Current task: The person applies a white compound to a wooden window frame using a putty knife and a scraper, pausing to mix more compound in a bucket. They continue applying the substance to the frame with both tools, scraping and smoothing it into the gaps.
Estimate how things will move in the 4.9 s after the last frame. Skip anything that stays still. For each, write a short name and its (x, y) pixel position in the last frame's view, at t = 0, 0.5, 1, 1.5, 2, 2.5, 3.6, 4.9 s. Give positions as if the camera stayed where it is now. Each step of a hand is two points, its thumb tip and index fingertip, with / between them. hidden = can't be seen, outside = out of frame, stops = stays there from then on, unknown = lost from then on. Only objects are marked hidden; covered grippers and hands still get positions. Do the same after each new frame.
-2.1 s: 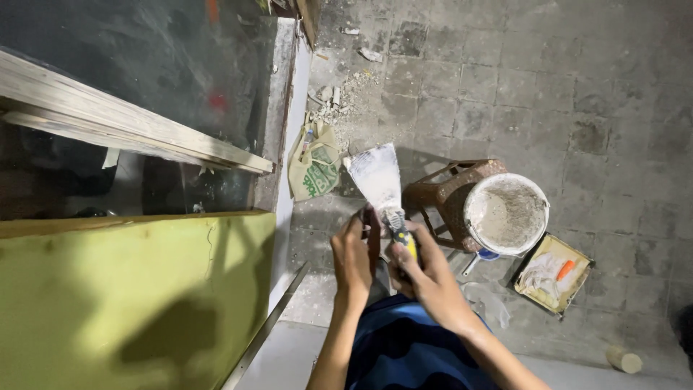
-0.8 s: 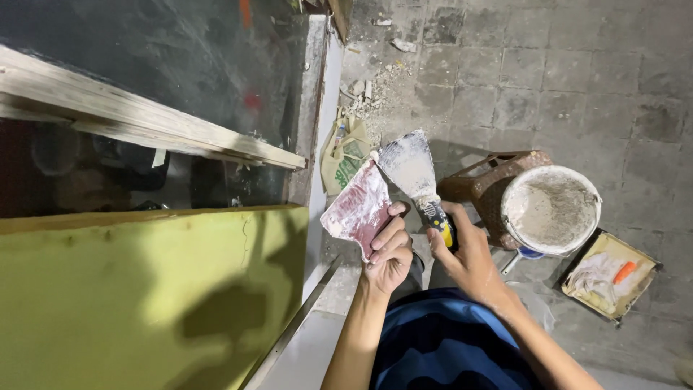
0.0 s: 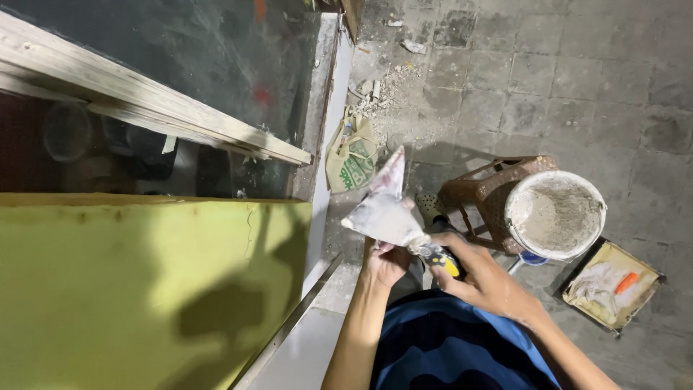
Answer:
metal putty knife with black and yellow handle: (406, 234) (411, 224) (423, 213) (419, 192) outside hidden hidden hidden
maroon plastic scraper: (389, 182) (362, 186) (372, 194) (343, 171) outside hidden hidden hidden
left hand: (382, 211)/(399, 212) (368, 210)/(374, 218) (371, 211)/(378, 211) (335, 197)/(341, 182) outside unknown
right hand: (434, 273)/(427, 246) (433, 269)/(427, 238) (435, 255)/(436, 231) (433, 235)/(427, 217) (262, 41)/outside unknown

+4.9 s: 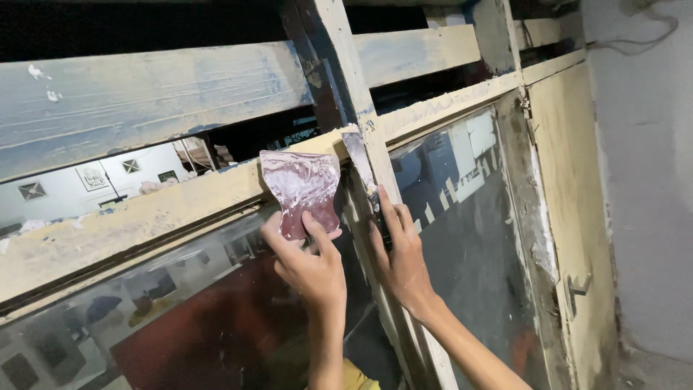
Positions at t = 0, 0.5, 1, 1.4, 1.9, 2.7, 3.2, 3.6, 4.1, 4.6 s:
metal putty knife with black and yellow handle: (368, 184) (379, 214) (611, 377) outside outside outside outside outside outside (553, 345)
maroon plastic scraper: (302, 195) (311, 211) (496, 342) outside outside outside outside outside outside (474, 359)
left hand: (311, 214)/(287, 208) (317, 228)/(294, 225) (472, 356)/(463, 337) outside outside outside outside outside outside (474, 379)/(467, 382)
right hand: (373, 227)/(382, 185) (386, 251)/(394, 210) outside outside outside outside outside outside outside (579, 382)/(563, 357)

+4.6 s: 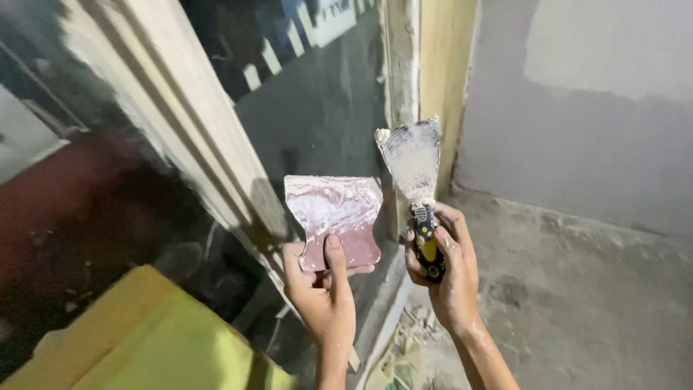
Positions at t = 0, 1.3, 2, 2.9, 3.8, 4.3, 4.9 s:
metal putty knife with black and yellow handle: (419, 197) (174, 11) (180, 51) (178, 57) (179, 54) (189, 72) (190, 79)
maroon plastic scraper: (336, 222) outside outside outside outside outside outside
left hand: (334, 243)/(327, 247) outside outside outside outside outside outside
right hand: (438, 229)/(427, 208) (210, 87)/(204, 18) (210, 115)/(209, 59) (203, 116)/(197, 64) (201, 112)/(197, 61) (213, 123)/(209, 78) (219, 137)/(210, 85)

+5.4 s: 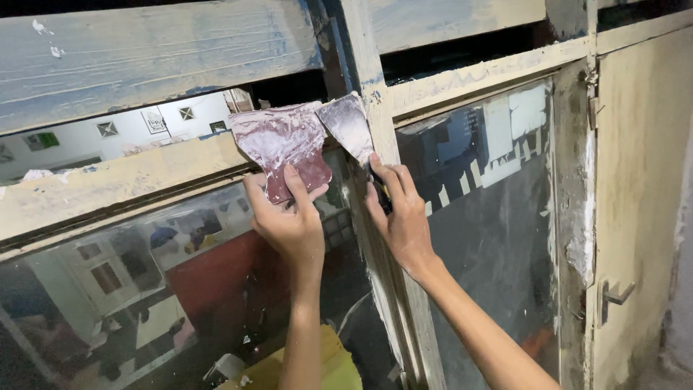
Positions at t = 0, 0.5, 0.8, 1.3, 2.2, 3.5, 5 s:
metal putty knife with black and yellow handle: (364, 157) (400, 172) (401, 170) (401, 167) (394, 159) (426, 224) outside
maroon plastic scraper: (283, 151) (280, 153) (284, 154) (280, 153) (279, 156) (319, 210) outside
left hand: (293, 168)/(278, 159) (289, 170)/(279, 164) (292, 170)/(282, 164) (289, 172)/(276, 163) (288, 172)/(281, 170) (300, 228)/(306, 226) outside
right hand: (369, 188)/(373, 154) (413, 200)/(405, 181) (414, 196)/(405, 179) (416, 192)/(407, 177) (409, 184)/(399, 169) (433, 259)/(442, 229) outside

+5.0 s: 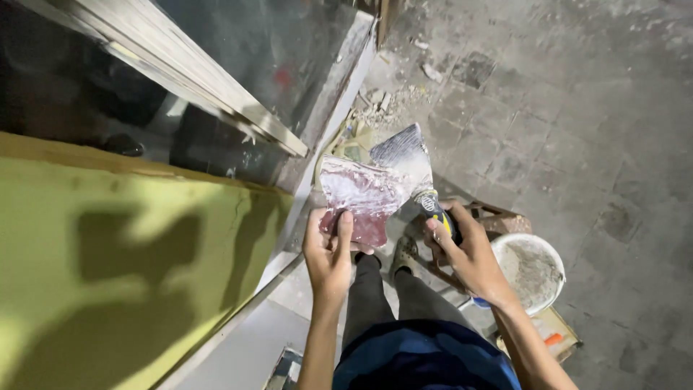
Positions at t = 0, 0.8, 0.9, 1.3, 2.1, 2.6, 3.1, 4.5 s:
metal putty knife with black and yellow handle: (420, 186) (442, 194) (440, 196) (427, 243) (436, 212) (405, 211) (356, 115) hidden
maroon plastic scraper: (358, 202) (385, 215) (384, 216) (379, 201) (370, 208) (361, 202) (248, 182) hidden
left hand: (347, 214)/(345, 212) (372, 227)/(370, 230) (373, 227)/(370, 232) (367, 218)/(362, 217) (369, 226)/(365, 222) (367, 221)/(362, 218) (264, 207)/(250, 207) unknown
right hand: (430, 225)/(428, 216) (442, 227)/(458, 207) (440, 231)/(460, 208) (453, 274)/(451, 242) (448, 235)/(429, 239) (418, 231)/(400, 238) (380, 153)/(349, 154) unknown

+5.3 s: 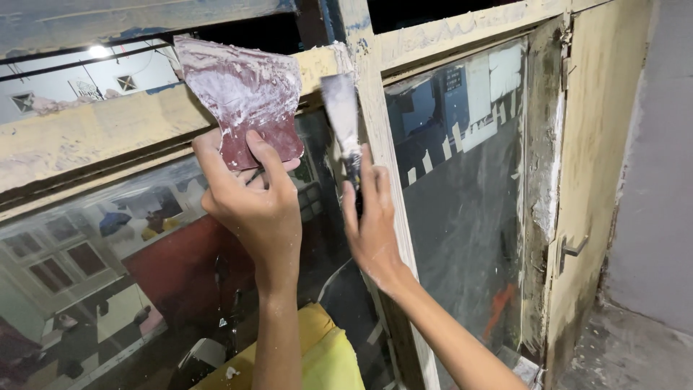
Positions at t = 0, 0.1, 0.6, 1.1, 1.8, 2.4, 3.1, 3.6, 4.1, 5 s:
metal putty knife with black and yellow handle: (349, 143) (346, 148) (368, 152) (402, 148) (394, 150) (382, 133) (361, 140) (382, 167) (471, 291) outside
maroon plastic scraper: (247, 103) (245, 103) (250, 108) (256, 117) (263, 116) (266, 118) (265, 120) (275, 142) (409, 303) outside
left hand: (259, 132)/(237, 121) (257, 136)/(233, 122) (259, 136)/(241, 126) (263, 145)/(244, 132) (270, 144)/(253, 134) (273, 146)/(256, 136) (272, 149)/(255, 136) (276, 169)/(263, 157) (393, 316)/(393, 316) outside
right hand: (348, 187)/(367, 145) (345, 192)/(365, 148) (370, 190)/(381, 154) (419, 178)/(395, 171) (411, 183)/(381, 164) (387, 174)/(393, 141) (370, 187)/(381, 143) (388, 199)/(393, 164) (497, 328)/(464, 313) outside

